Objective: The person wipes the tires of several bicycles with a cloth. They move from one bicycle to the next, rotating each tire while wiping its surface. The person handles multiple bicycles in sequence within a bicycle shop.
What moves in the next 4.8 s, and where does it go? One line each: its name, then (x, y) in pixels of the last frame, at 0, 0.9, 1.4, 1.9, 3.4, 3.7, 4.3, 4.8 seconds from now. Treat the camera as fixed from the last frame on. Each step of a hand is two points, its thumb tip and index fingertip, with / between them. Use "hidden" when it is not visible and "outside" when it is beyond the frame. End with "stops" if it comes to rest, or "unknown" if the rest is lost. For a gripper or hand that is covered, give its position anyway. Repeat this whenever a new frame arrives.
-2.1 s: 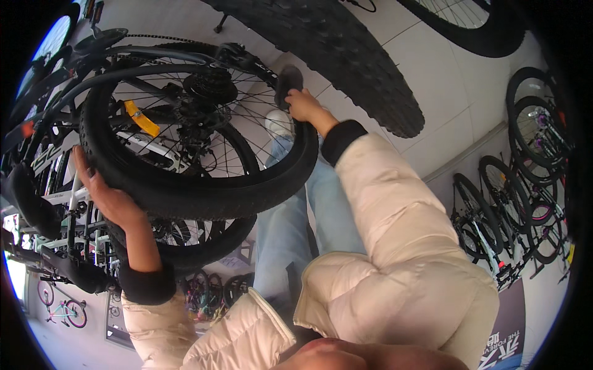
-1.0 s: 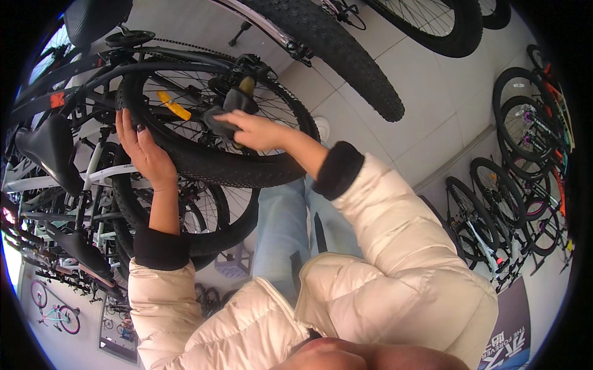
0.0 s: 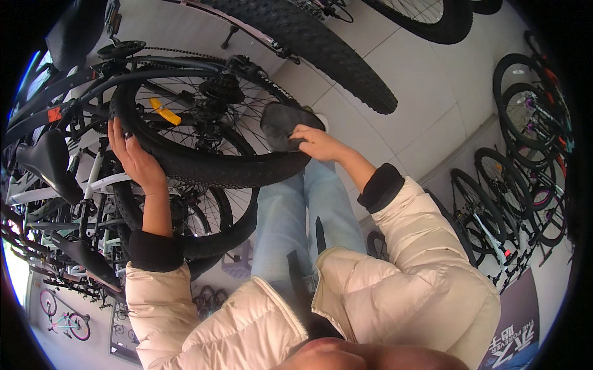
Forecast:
gray and olive cleaning cloth: (285, 126) (276, 71) (197, 70) (190, 126) outside (364, 55) (309, 11) (333, 67)
right hand: (302, 145)/(290, 137) (275, 88)/(272, 80) (214, 81)/(198, 71) (212, 155)/(194, 146) (231, 20)/outside (378, 93)/(373, 77) (299, 38)/(291, 30) (356, 96)/(340, 86)

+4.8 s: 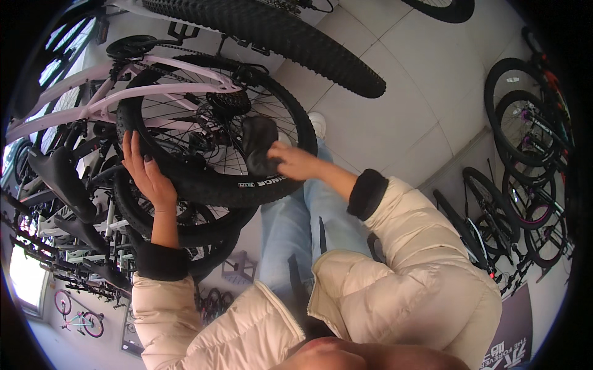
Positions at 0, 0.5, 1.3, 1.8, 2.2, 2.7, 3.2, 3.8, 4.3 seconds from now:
gray and olive cleaning cloth: (260, 143) (292, 98) (275, 157) (221, 145) (311, 130) (174, 131) (363, 146) (332, 118) (210, 247)
left hand: (148, 157)/(138, 131) (144, 162)/(134, 133) (147, 160)/(136, 133) (146, 158)/(128, 130) (153, 154)/(134, 130) (154, 148)/(126, 133) (166, 129)/(133, 128) (269, 267)/(269, 269) (315, 270)/(317, 270)
right hand: (280, 168)/(268, 159) (299, 99)/(294, 91) (266, 178)/(258, 168) (243, 173)/(229, 152) (310, 147)/(309, 137) (185, 144)/(172, 132) (370, 143)/(364, 127) (329, 110)/(307, 89) (197, 252)/(182, 246)

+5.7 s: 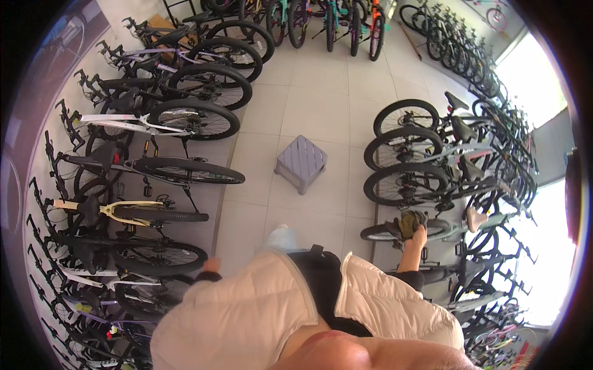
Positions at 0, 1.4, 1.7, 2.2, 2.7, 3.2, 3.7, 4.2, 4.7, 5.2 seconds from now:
gray and olive cleaning cloth: (410, 224) (391, 102) (376, 90) (304, 54) (248, 68) (239, 94) (250, 103) (185, 79) (246, 97) (211, 68)
left hand: (217, 260)/(217, 262) (251, 192)/(246, 197) (251, 155)/(246, 160) (221, 134)/(215, 138) (197, 93)/(190, 94) (195, 67)/(187, 68) (194, 67)/(187, 70) (195, 64)/(182, 70) (196, 70)/(184, 71) (202, 72)/(189, 75)
right hand: (420, 224)/(420, 219) (398, 99)/(395, 99) (380, 85)/(378, 85) (309, 49)/(306, 48) (253, 63)/(250, 63) (240, 90)/(239, 92) (253, 104)/(251, 106) (184, 80)/(181, 82) (251, 95)/(247, 97) (213, 65)/(209, 69)

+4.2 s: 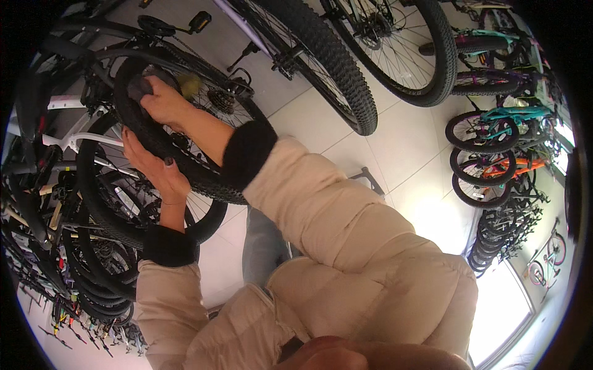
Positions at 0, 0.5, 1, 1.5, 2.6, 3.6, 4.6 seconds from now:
gray and olive cleaning cloth: (158, 85) (271, 162) (225, 154) (110, 248) (205, 259) (108, 288) (68, 232)
left hand: (168, 156)/(131, 128) (174, 146)/(140, 123) (188, 174)/(149, 166) (139, 291)/(126, 296) (139, 293)/(129, 290) (155, 291)/(145, 291) (133, 265)/(121, 263)
right hand: (148, 105)/(145, 93) (279, 172)/(274, 160) (233, 161)/(222, 135) (111, 251)/(101, 234) (209, 258)/(201, 251) (109, 295)/(98, 283) (73, 236)/(70, 232)

